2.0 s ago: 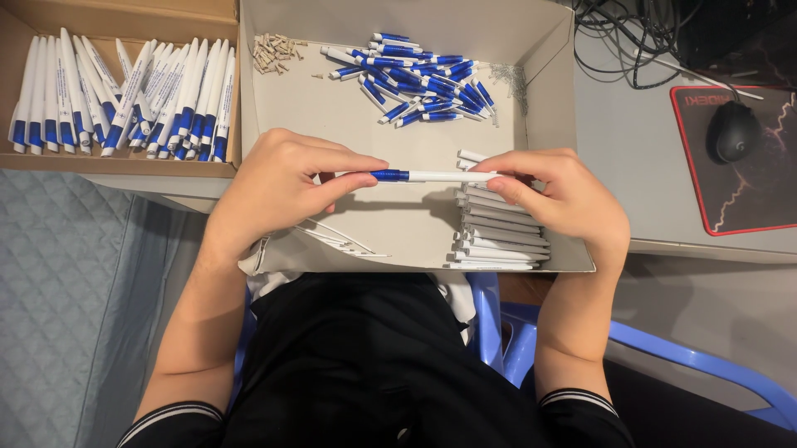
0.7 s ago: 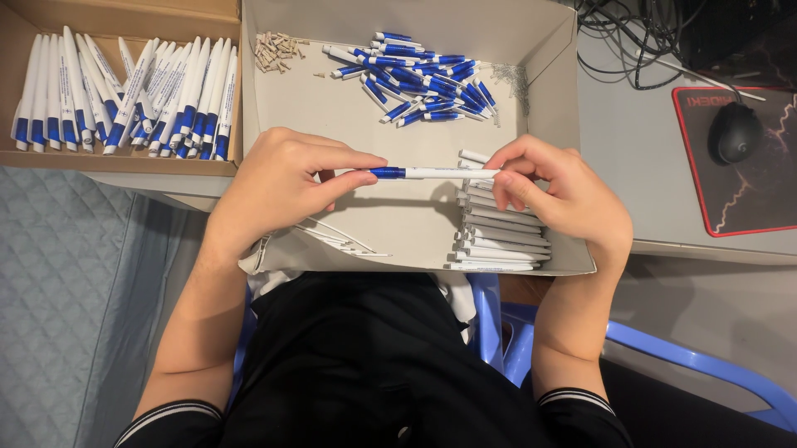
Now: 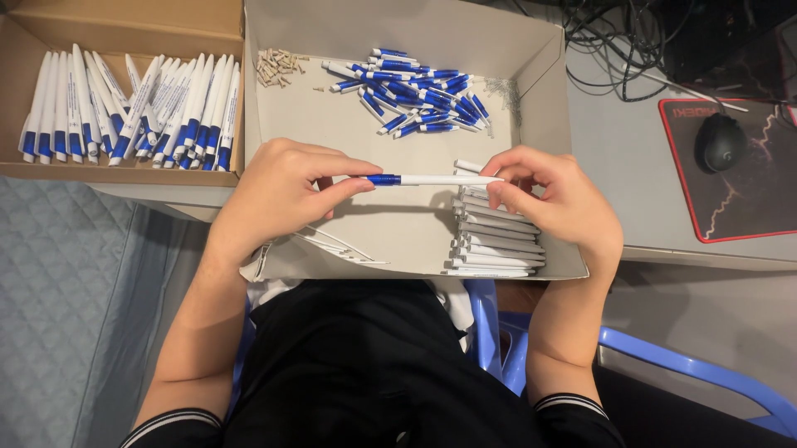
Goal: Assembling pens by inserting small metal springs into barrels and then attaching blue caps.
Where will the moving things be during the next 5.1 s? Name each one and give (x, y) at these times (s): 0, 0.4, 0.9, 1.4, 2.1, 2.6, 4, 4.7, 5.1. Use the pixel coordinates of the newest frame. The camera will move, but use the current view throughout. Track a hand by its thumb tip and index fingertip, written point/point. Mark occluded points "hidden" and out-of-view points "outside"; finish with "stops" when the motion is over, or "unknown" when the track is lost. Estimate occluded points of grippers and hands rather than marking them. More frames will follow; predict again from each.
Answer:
right hand: (497, 187)/(482, 179) (496, 182)/(479, 190) (494, 191)/(483, 184) (495, 182)/(482, 187) (494, 183)/(481, 198) (495, 189)/(479, 183) (496, 184)/(482, 200) (497, 185)/(480, 193) (490, 196)/(480, 188)

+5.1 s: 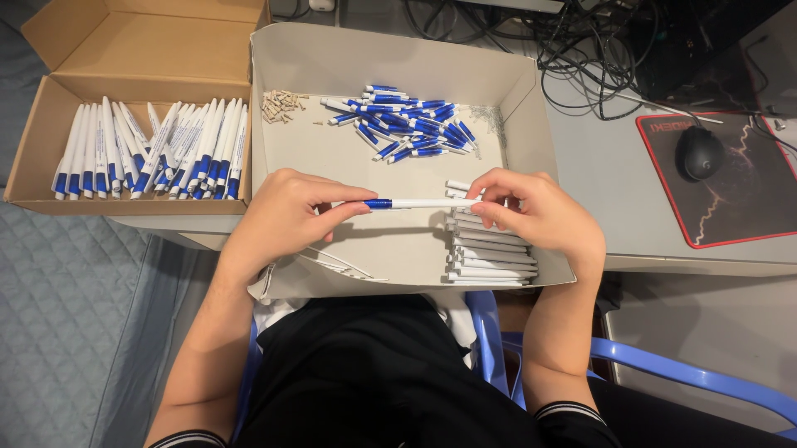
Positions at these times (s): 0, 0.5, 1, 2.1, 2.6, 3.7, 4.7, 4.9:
right hand: (477, 209)/(467, 202) (481, 196)/(478, 217) (482, 202)/(469, 214) (478, 201)/(472, 226) (481, 202)/(467, 212) (480, 206)/(473, 211) (480, 207)/(478, 226) (478, 210)/(481, 229)

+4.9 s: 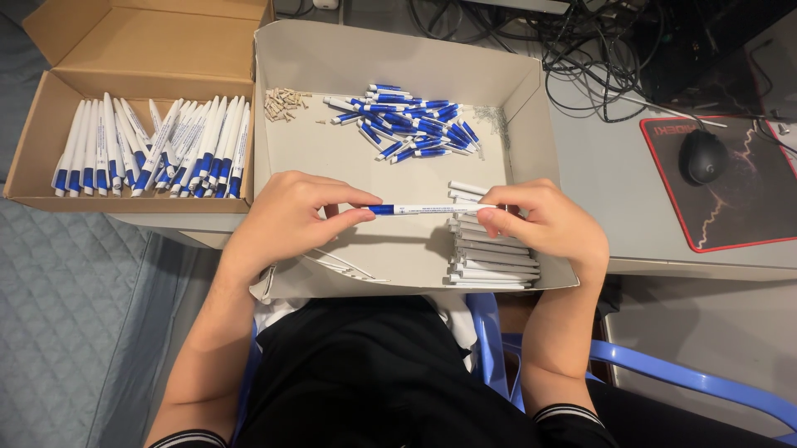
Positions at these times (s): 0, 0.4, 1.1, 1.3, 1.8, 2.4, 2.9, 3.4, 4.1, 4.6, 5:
white pen with blue grip: (420, 209) (420, 215) (423, 221) (422, 222) (239, 68) (179, 126) (154, 149) stops
thin white ink refill: hidden hidden hidden hidden (340, 259) (340, 259) (340, 259) (340, 259) (347, 267) (354, 252) (358, 244)
left hand: (367, 211)/(380, 207) (365, 214)/(378, 209) (373, 238)/(389, 221) (375, 244)/(389, 223) (225, 107)/(229, 97) (182, 156)/(169, 146) (186, 163)/(180, 161) (332, 220)/(336, 221) (321, 262)/(321, 258) (329, 243)/(324, 249) (346, 231)/(340, 239)
right hand: (482, 211)/(485, 230) (481, 215)/(489, 242) (482, 206)/(488, 233) (480, 211)/(483, 235) (486, 212)/(476, 226) (483, 216)/(477, 225) (483, 216)/(478, 225) (484, 215)/(476, 226) (484, 215)/(472, 226) (494, 173)/(487, 186) (494, 147)/(493, 151)

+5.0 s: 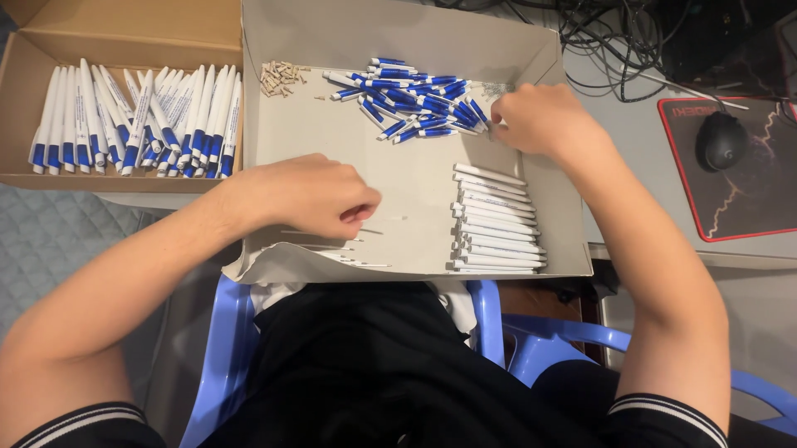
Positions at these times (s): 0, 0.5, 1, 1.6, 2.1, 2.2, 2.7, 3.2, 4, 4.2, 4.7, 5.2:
thin white ink refill: (359, 228) (373, 206) (372, 205) (378, 206) (377, 207) (377, 207) (375, 209) (375, 205) (376, 208) (378, 204) (376, 201) hidden
white pen barrel: (489, 174) (489, 174) (489, 174) hidden hidden hidden hidden hidden (466, 135) (431, 160) (408, 188) (406, 159)
left hand: (346, 214)/(339, 222) (364, 207)/(359, 213) (365, 208)/(361, 215) (366, 216)/(360, 216) (368, 219)/(363, 213) (368, 219)/(363, 212) (369, 218)/(363, 211) (366, 217)/(356, 214) (367, 218)/(355, 219) (367, 217)/(357, 217) (367, 216)/(361, 215) (384, 155)/(368, 153)
right hand: (504, 126)/(502, 130) (500, 136)/(512, 130) (507, 112)/(491, 107) (411, 186)/(407, 190) (397, 189)/(395, 192) (397, 192)/(396, 194) (388, 205)/(389, 208) (420, 180)/(410, 157) (469, 149)/(480, 140) (442, 161)/(440, 160) (422, 185)/(427, 189) (430, 172)/(433, 164)

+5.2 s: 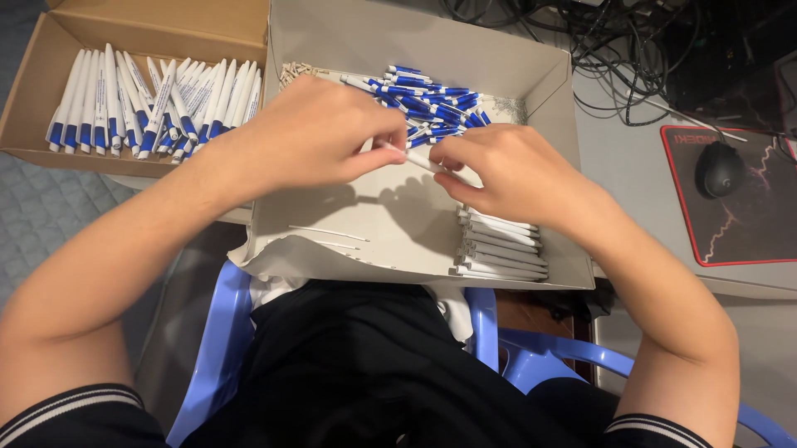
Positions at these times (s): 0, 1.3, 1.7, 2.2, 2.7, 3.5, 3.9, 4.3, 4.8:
white pen barrel: (421, 162) (434, 171) stops
left hand: (400, 156)/(384, 154) (331, 83)/(327, 90) (381, 111)/(383, 120) (418, 137)/(419, 154) (418, 143)/(430, 159) (424, 147)/(423, 163) (434, 168)/(443, 165) (403, 125)/(410, 128) (391, 142)/(383, 135)
right hand: (442, 177)/(445, 170) (434, 185)/(426, 179) (435, 183)/(426, 177) (433, 185)/(425, 178) (432, 188)/(435, 182) (432, 188)/(423, 180) (431, 189)/(433, 181) (432, 187)/(424, 185) (433, 188)/(424, 188)

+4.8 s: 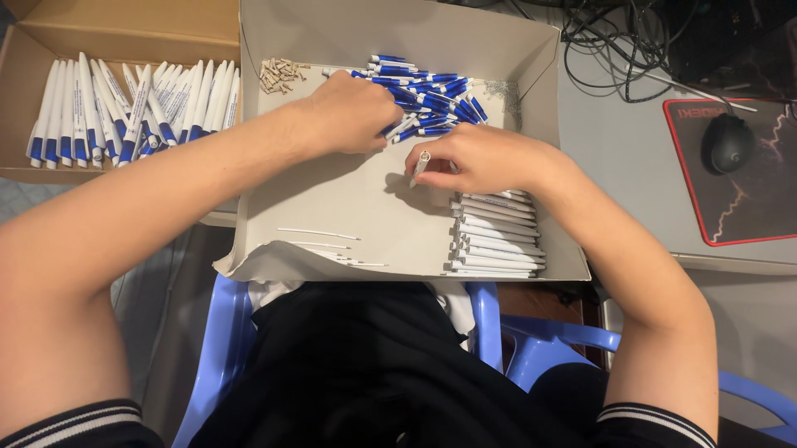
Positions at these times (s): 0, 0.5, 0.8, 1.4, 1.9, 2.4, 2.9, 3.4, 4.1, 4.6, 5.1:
white pen barrel: (420, 168) (420, 166) (419, 166) (425, 171) (426, 179) (433, 164) (431, 197) (436, 194) stops
blue pen cap with white clip: (394, 129) (387, 138) (371, 113) (378, 117) (393, 130) (390, 139) (401, 199) (377, 184) stops
left hand: (379, 135)/(370, 128) (374, 140)/(360, 132) (354, 109)/(355, 107) (354, 103)/(357, 97) (372, 118)/(372, 116) (375, 143)/(381, 131) (406, 223)/(423, 187) (376, 189)/(377, 182) (388, 197)/(380, 183) stops
right hand: (421, 182)/(412, 182) (420, 179)/(411, 179) (418, 179)/(420, 182) (420, 176)/(435, 183) (423, 185)/(450, 183) (431, 176)/(450, 172) (450, 207)/(434, 193) (486, 202)/(475, 194) (488, 193)/(476, 197) (484, 200)/(476, 195) (479, 199)/(473, 195)

